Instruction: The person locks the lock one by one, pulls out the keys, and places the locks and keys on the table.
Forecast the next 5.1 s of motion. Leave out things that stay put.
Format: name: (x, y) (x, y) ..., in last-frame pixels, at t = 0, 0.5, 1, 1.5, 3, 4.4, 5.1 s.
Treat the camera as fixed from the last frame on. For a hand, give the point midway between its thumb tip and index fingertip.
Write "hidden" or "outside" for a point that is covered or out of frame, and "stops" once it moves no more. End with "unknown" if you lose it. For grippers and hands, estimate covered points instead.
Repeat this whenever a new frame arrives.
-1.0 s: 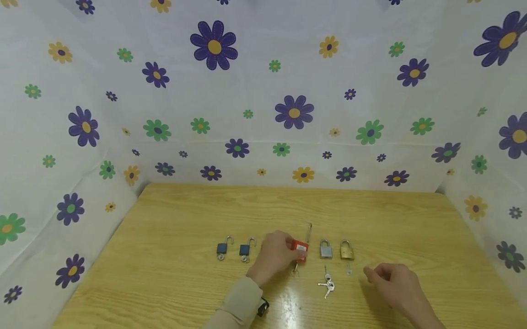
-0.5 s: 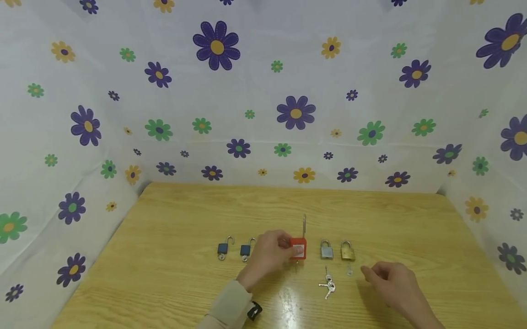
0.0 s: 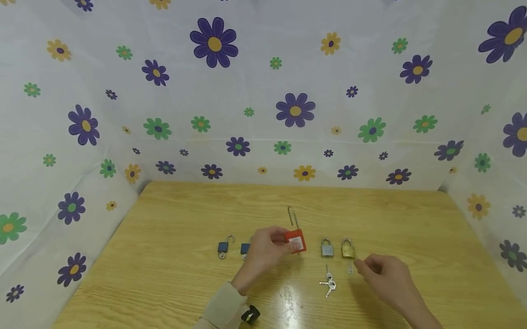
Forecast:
red padlock: (296, 241) (301, 247) (304, 251) (311, 256) (307, 254) (303, 249) (302, 248)
large silver key with ring: (296, 262) (297, 261) (301, 265) (307, 269) stops
left hand: (286, 235) (289, 240) (293, 244) (299, 249) (296, 246) (290, 240) (289, 238)
right hand: (342, 261) (334, 252) (317, 236) (306, 231) (300, 233) (293, 263) (297, 264)

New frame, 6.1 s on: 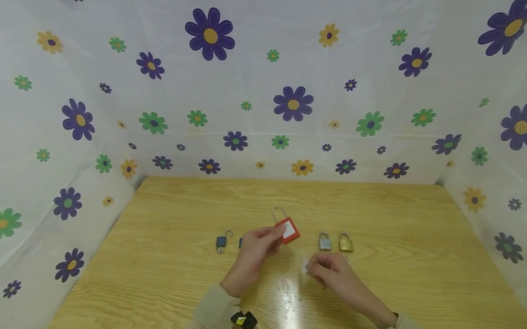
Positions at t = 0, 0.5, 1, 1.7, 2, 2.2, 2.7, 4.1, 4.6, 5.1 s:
red padlock: (287, 230) (286, 231) (286, 232) (290, 238) (298, 241) stops
left hand: (275, 225) (273, 226) (274, 227) (278, 230) (286, 233) (289, 232) (287, 228) (286, 227) (258, 234) (261, 242)
right hand: (297, 264) (298, 270) (294, 267) (305, 258) (324, 250) (329, 247) (335, 247) (336, 252) (336, 254) (334, 256)

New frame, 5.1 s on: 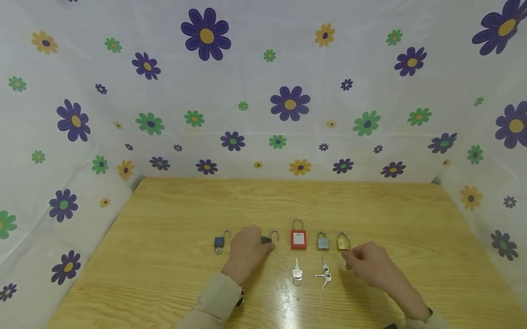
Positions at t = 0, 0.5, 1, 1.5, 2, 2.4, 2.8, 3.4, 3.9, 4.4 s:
black padlock: (266, 241) (266, 238) (267, 227) (269, 227) (272, 235) (276, 239) (282, 246) (289, 251) stops
small silver key with ring: (263, 256) (262, 257) (269, 238) (270, 240) (272, 248) (276, 253) (280, 259) (285, 265) stops
left hand: (258, 242) (261, 239) (261, 224) (262, 222) (265, 230) (269, 234) (275, 240) (282, 247) stops
right hand: (332, 256) (332, 255) (328, 255) (324, 253) (316, 250) (296, 248) (287, 242) (286, 237) (283, 235) (281, 236)

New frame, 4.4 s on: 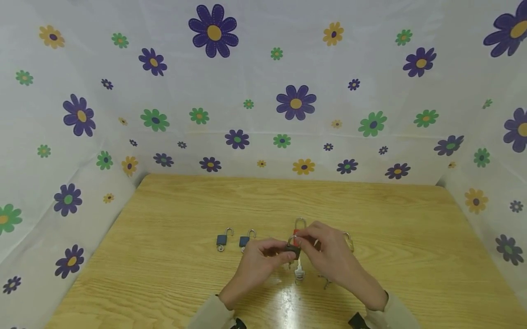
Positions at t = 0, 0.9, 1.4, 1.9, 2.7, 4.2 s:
left hand: (285, 246) (283, 246) (285, 250) (289, 251) (283, 246) (281, 236)
right hand: (285, 235) (285, 243) (285, 247) (288, 253) (285, 243) (285, 259)

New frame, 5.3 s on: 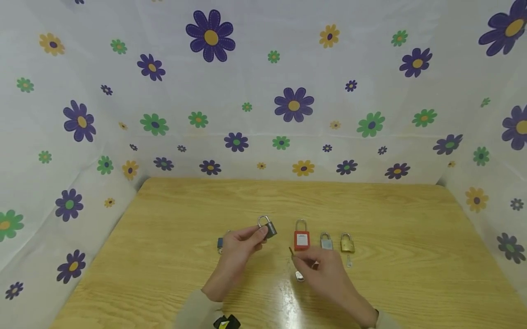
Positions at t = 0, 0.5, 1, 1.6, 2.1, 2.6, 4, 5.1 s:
black padlock: (268, 230) (256, 232) (256, 233) (260, 236) (261, 238) (262, 238) (273, 243) (274, 244)
small silver key with ring: (293, 256) (281, 275) (276, 268) (274, 268) stops
left hand: (259, 224) (247, 226) (246, 226) (249, 229) (251, 231) (252, 231) (265, 236) (263, 238)
right hand: (284, 255) (275, 273) (275, 265) (274, 266) (273, 265) (270, 265) (304, 253) (331, 259)

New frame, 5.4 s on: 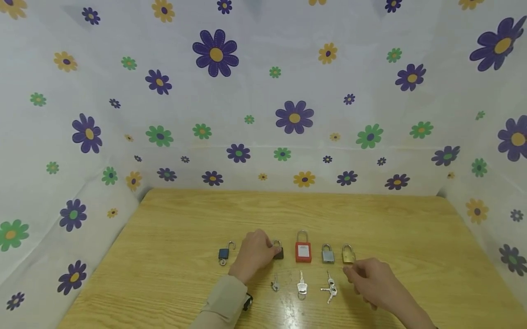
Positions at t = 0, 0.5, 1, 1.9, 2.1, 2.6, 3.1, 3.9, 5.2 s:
blue padlock with key: hidden hidden hidden (247, 253) (247, 253) (243, 254) (243, 255) (261, 246) (297, 275)
left hand: (266, 247) (269, 248) (269, 243) (242, 253) (242, 253) (238, 255) (239, 256) (256, 244) (290, 271)
right hand: (334, 270) (334, 271) (336, 271) (337, 275) (337, 275) (338, 276) (338, 277) (319, 262) (293, 269)

